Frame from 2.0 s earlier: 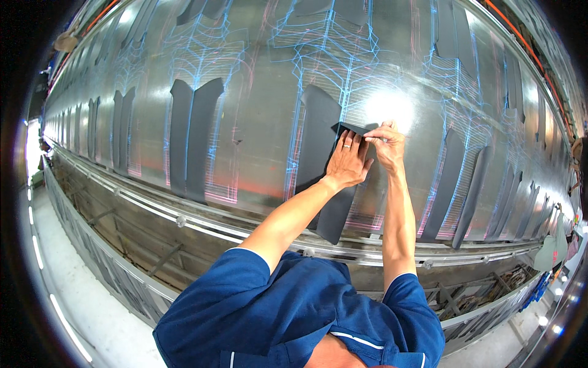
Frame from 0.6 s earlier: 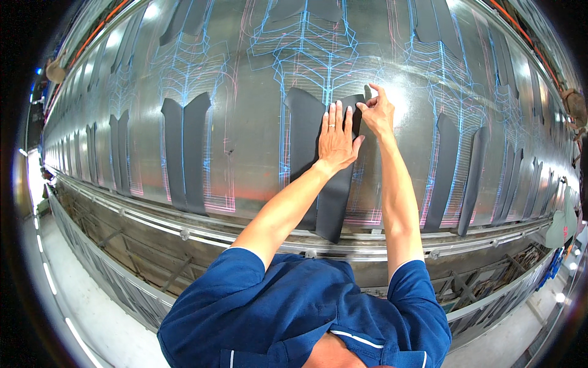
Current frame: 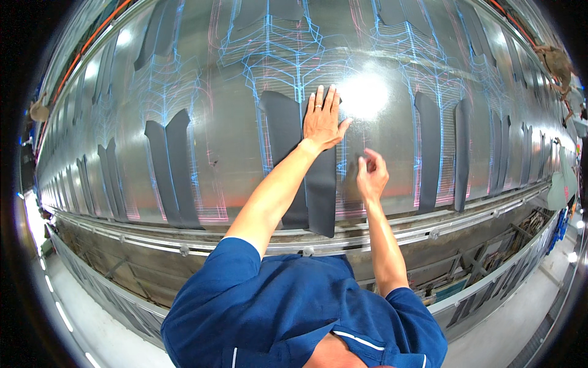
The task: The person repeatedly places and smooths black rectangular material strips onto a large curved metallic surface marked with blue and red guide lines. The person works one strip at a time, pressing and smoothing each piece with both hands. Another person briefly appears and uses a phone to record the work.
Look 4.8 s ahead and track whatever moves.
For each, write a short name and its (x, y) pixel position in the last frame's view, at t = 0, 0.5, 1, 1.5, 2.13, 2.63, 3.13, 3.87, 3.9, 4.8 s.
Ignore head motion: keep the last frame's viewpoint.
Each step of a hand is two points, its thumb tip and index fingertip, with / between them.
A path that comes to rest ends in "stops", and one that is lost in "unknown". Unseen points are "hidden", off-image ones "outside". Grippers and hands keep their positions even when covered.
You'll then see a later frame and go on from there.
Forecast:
black material strip: (462, 154) (462, 154) (462, 154) (462, 154) (462, 154) (462, 154) (453, 151) (447, 169) (445, 169) (433, 156)
left hand: (350, 119)/(338, 90) (331, 184)/(335, 156) (304, 225)/(322, 208) (312, 218)/(309, 187) (332, 212)/(337, 183) (344, 168)/(335, 143) (361, 181)/(335, 165) (446, 127)/(441, 126) (444, 125)/(438, 121) (429, 102)/(421, 99)
right hand: (360, 160)/(366, 151) (344, 224)/(347, 221) (328, 222)/(333, 220) (327, 219)/(331, 215) (325, 219)/(331, 216) (391, 217)/(392, 213) (458, 193)/(465, 190) (468, 216)/(468, 189) (462, 216)/(463, 190) (434, 200)/(435, 203)

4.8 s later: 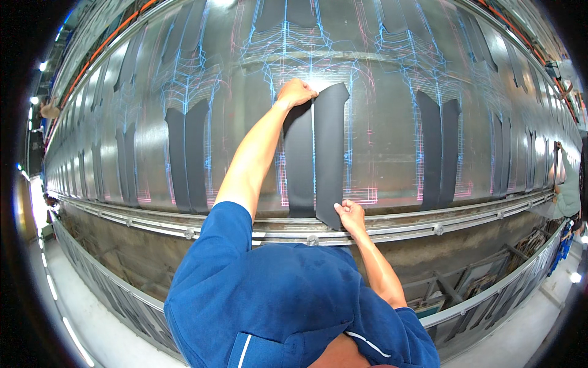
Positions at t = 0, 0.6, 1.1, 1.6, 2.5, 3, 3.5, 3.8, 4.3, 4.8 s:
left hand: (317, 95)/(310, 95) (316, 96)/(309, 94) (317, 95)/(310, 94) (316, 95)/(310, 94) (317, 95)/(310, 93) (317, 95)/(310, 93) (311, 87)/(308, 87) (335, 113)/(333, 103) (358, 112)/(347, 87) (358, 112)/(345, 87)

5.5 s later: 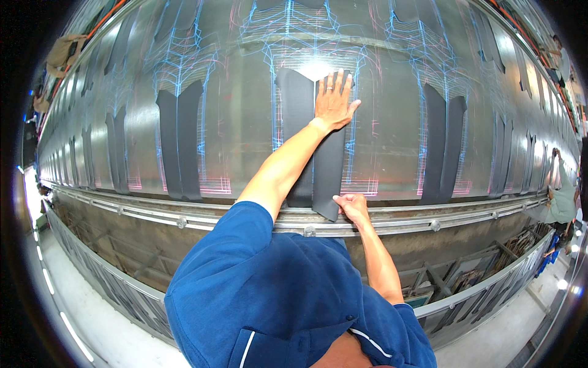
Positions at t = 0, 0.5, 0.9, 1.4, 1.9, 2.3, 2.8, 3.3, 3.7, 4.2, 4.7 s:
black material strip: (330, 146) (330, 146) (329, 146) (332, 147) (329, 145) (330, 145) (332, 143) (333, 133) stops
right hand: (335, 197)/(336, 204) (335, 197)/(336, 203) (335, 198)/(337, 203) (335, 197)/(337, 204) (332, 197)/(336, 201) (333, 196)/(337, 201) (332, 194)/(341, 201) (335, 194)/(343, 196) (344, 224)/(347, 229) (315, 277)/(316, 276) (393, 305)/(402, 297)

